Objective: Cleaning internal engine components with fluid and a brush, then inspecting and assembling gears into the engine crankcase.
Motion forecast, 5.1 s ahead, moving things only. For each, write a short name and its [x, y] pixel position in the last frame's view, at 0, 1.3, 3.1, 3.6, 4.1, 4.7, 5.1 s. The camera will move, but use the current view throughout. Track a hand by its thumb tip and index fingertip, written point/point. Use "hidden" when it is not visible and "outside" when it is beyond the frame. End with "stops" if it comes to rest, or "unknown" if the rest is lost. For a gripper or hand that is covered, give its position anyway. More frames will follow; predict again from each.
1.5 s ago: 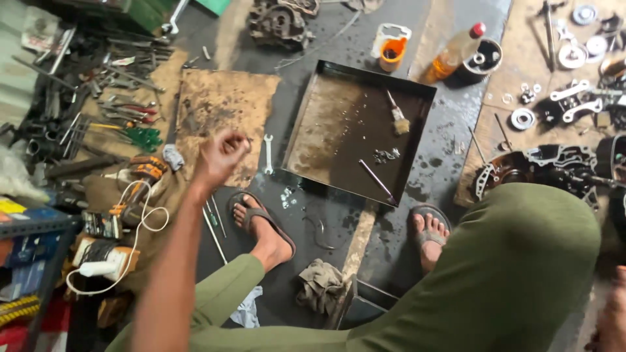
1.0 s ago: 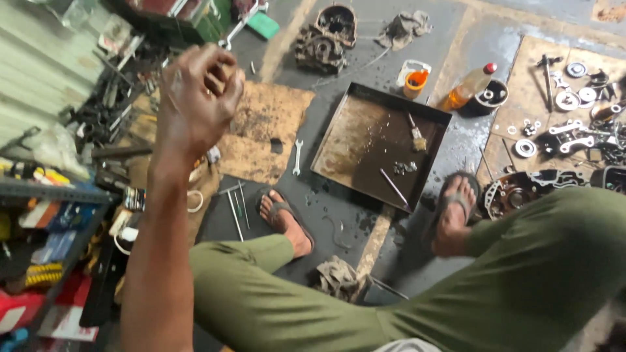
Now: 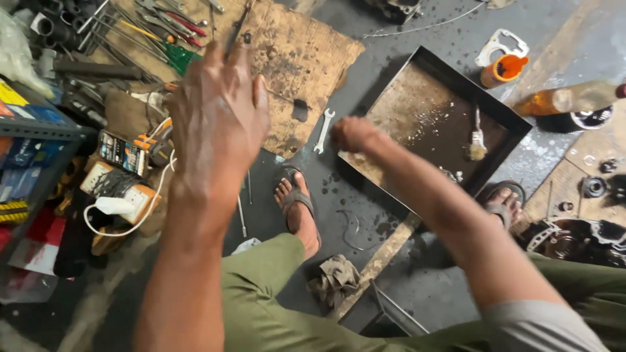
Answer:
engine crankcase half with long studs: [396, 8] [396, 8] [396, 8] [396, 8] [396, 8] outside outside
small open-ended wrench: [324, 131] [328, 127] hidden hidden hidden [248, 220] [248, 220]
left hand: [259, 80]/[239, 51] [224, 81]/[198, 45] unknown
right hand: [339, 138]/[338, 139] [326, 141]/[315, 136] [416, 42]/[404, 21] outside outside outside [418, 2]/outside

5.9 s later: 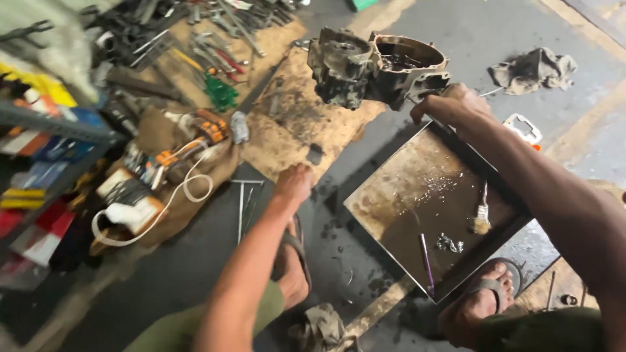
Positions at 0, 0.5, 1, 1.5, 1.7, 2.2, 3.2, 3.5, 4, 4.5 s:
engine crankcase half with long studs: [377, 70] [414, 92] [412, 102] [350, 109] [328, 111] [311, 124] [313, 111] [308, 117] [309, 110] [314, 104]
oil-stained cardboard sheet: [303, 127] [289, 119] [300, 136] [288, 131] [342, 136] stops
small flat black piece: [315, 154] [315, 154] [325, 161] [333, 167] [325, 177] [294, 195] [237, 228] stops
left hand: [311, 179]/[309, 174] [352, 151]/[348, 150] [358, 164]/[357, 164] [332, 176]/[323, 167] [320, 182]/[313, 183] [222, 184]/[220, 182] [302, 127]/[296, 81] [328, 110]/[299, 79] [317, 106]/[294, 70] [317, 81]/[298, 58]
right hand: [416, 118]/[436, 119] [451, 146]/[468, 150] [447, 142]/[462, 157] [383, 138]/[402, 133] [363, 136]/[379, 122] [350, 138]/[365, 127] [371, 105]/[372, 79] [442, 128]/[445, 112] [503, 158]/[503, 145] [521, 184]/[523, 168]

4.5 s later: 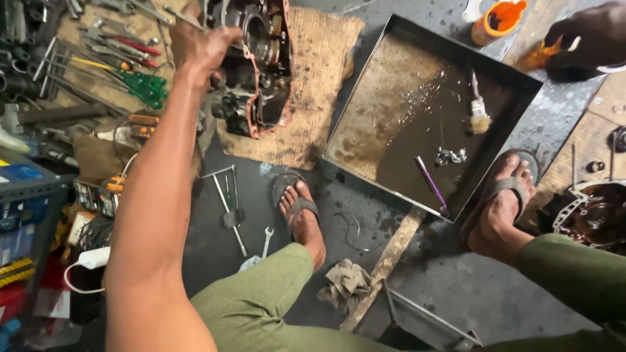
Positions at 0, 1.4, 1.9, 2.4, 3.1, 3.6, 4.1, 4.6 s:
engine crankcase half with long studs: [250, 66] [293, 71] [293, 77] [289, 108] [281, 110] [277, 147] stops
left hand: [238, 35]/[202, 11] [277, 89]/[257, 72] [287, 103]/[254, 94] [293, 137]/[286, 132] [273, 147]/[253, 156] outside outside [314, 205]/[295, 193]
right hand: [549, 67]/[549, 44] [445, 218]/[436, 199] [380, 230]/[380, 226] [403, 196]/[389, 204] [406, 197]/[397, 195] [414, 193]/[392, 208] outside unknown

